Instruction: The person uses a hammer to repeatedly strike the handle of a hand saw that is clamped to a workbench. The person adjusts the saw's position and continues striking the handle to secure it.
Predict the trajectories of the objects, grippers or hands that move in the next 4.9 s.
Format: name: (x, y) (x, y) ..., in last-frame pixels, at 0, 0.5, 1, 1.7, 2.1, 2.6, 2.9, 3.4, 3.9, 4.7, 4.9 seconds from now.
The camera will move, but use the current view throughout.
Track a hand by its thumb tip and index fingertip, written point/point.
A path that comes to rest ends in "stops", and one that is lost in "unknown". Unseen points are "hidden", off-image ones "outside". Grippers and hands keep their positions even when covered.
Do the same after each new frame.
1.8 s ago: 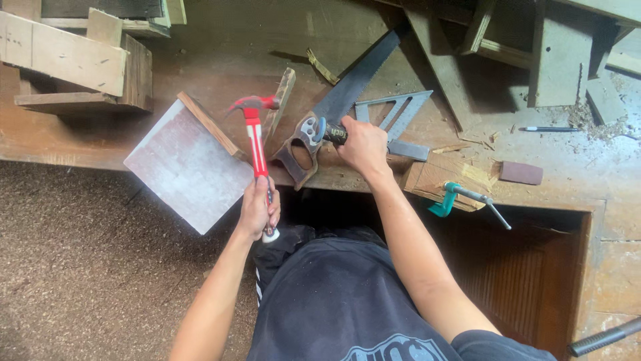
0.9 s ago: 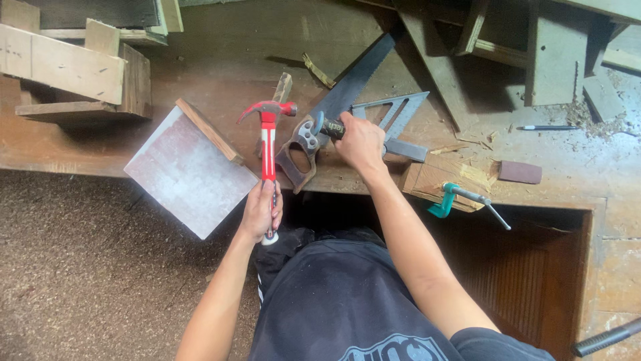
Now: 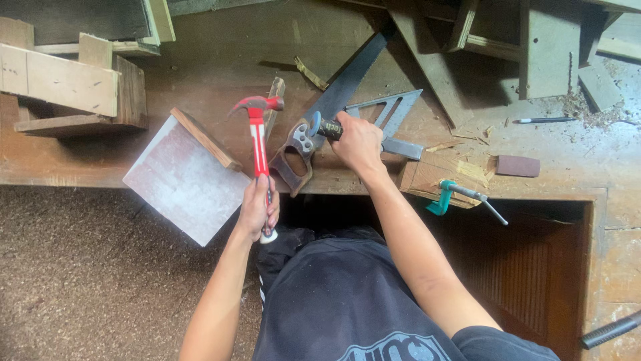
red claw hammer: (260, 156) (275, 167) (254, 154) (242, 149) (275, 165) (260, 164) (277, 173) (255, 159) (279, 170) (262, 161) (275, 166)
left hand: (260, 175)/(272, 190) (273, 181)/(278, 197) (260, 174)/(272, 190) (248, 171)/(261, 186) (274, 183)/(276, 197) (280, 194)/(268, 202) (288, 191)/(277, 209) (275, 184)/(266, 196) (288, 192)/(278, 205) (280, 187)/(270, 197) (287, 190)/(278, 200)

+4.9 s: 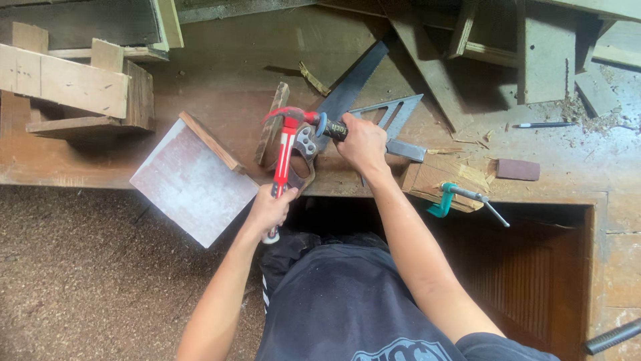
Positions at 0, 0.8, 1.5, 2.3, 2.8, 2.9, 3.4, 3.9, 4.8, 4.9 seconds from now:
red claw hammer: (282, 165) (282, 164) (276, 166) (266, 162) (279, 152) (282, 149) (335, 136) (404, 136) (510, 84) (512, 87)
left hand: (294, 189)/(285, 199) (296, 190)/(288, 199) (291, 192)/(283, 201) (284, 185)/(277, 196) (295, 179)/(287, 193) (298, 178)/(290, 190) (338, 168)/(328, 176) (409, 164)/(399, 169) (513, 118)/(508, 112) (529, 127)/(518, 110)
right hand: (344, 135)/(346, 126) (344, 135)/(345, 126) (344, 137)/(346, 126) (341, 136)/(345, 128) (340, 138)/(346, 124) (342, 139)/(347, 123) (363, 157)/(376, 143) (460, 177)/(466, 170) (500, 153)/(509, 119) (508, 144)/(517, 114)

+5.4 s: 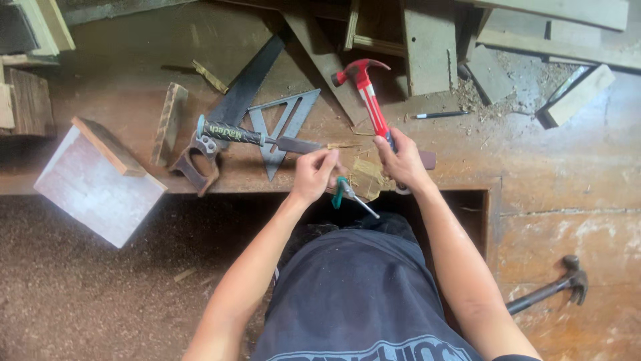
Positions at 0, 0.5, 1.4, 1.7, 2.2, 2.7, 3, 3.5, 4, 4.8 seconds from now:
red claw hammer: (378, 118) (384, 128) (372, 136) (369, 137) (372, 143) (367, 138) (368, 132) (376, 108) (381, 134) (370, 127)
left hand: (334, 157)/(338, 167) (306, 184)/(298, 181) (317, 183)/(309, 183) (317, 183)/(309, 185) (317, 185)/(309, 186) (316, 183)/(308, 185) (316, 184)/(309, 186) (317, 185)/(309, 186) (313, 196)/(307, 189) (312, 206)/(304, 198)
right hand: (375, 141)/(379, 144) (389, 136)/(390, 146) (380, 142)/(386, 152) (380, 139)/(381, 147) (378, 143)/(386, 149) (374, 138)/(381, 146) (377, 134)/(382, 141) (400, 136)/(414, 133) (407, 145)/(417, 140) (397, 144)/(410, 141)

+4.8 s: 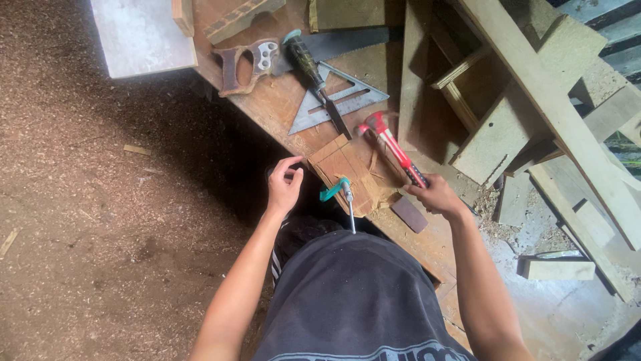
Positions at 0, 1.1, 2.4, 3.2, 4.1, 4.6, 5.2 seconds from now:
red claw hammer: (400, 155) (409, 143) (403, 142) (395, 154) (405, 139) (386, 157) (379, 157)
right hand: (405, 187)/(417, 194) (408, 178)/(416, 185) (415, 175)/(423, 173) (401, 186)/(409, 185) (407, 179)/(415, 184) (392, 186)/(406, 193) (385, 189)/(397, 189)

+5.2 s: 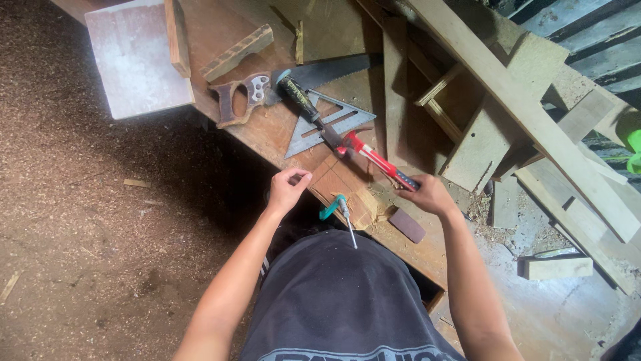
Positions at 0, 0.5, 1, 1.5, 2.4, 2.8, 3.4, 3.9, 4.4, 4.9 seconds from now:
red claw hammer: (385, 165) (387, 168) (405, 158) (404, 151) (397, 156) (389, 171) (404, 153) (391, 167) (402, 151) (413, 153)
right hand: (396, 196)/(406, 194) (395, 194)/(410, 197) (404, 190)/(415, 196) (404, 191)/(414, 196) (405, 196)/(413, 194) (404, 203)/(415, 203) (400, 191)/(413, 199) (403, 199)/(413, 195) (401, 189)/(411, 190) (408, 185)/(419, 190)

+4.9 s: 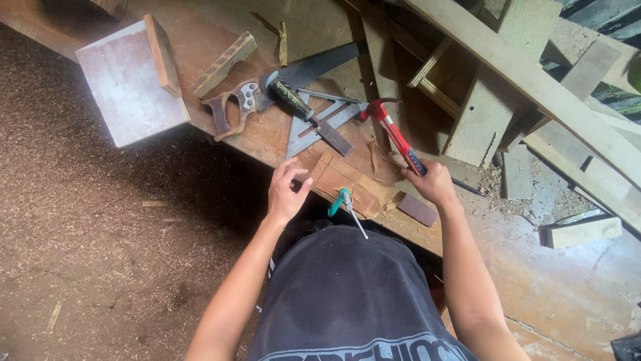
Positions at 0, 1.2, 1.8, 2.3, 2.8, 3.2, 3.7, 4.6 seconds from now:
red claw hammer: (399, 140) (422, 123) stops
teal C-clamp: (342, 200) (361, 198) (358, 185) (355, 190) (352, 191) (352, 195) (351, 194) (347, 181)
left hand: (310, 183)/(305, 174) (347, 212)/(348, 163) (350, 203)/(372, 166) (348, 205)/(369, 169) (343, 205)/(367, 171) (342, 207)/(368, 164) (340, 209)/(364, 167) (350, 193)/(350, 172)
right hand: (403, 173)/(414, 175) (356, 199)/(358, 197) (357, 180)/(366, 191) (356, 183)/(361, 196) (353, 180)/(357, 194) (347, 180)/(353, 194) (337, 171)/(348, 187) (333, 139)/(336, 166)

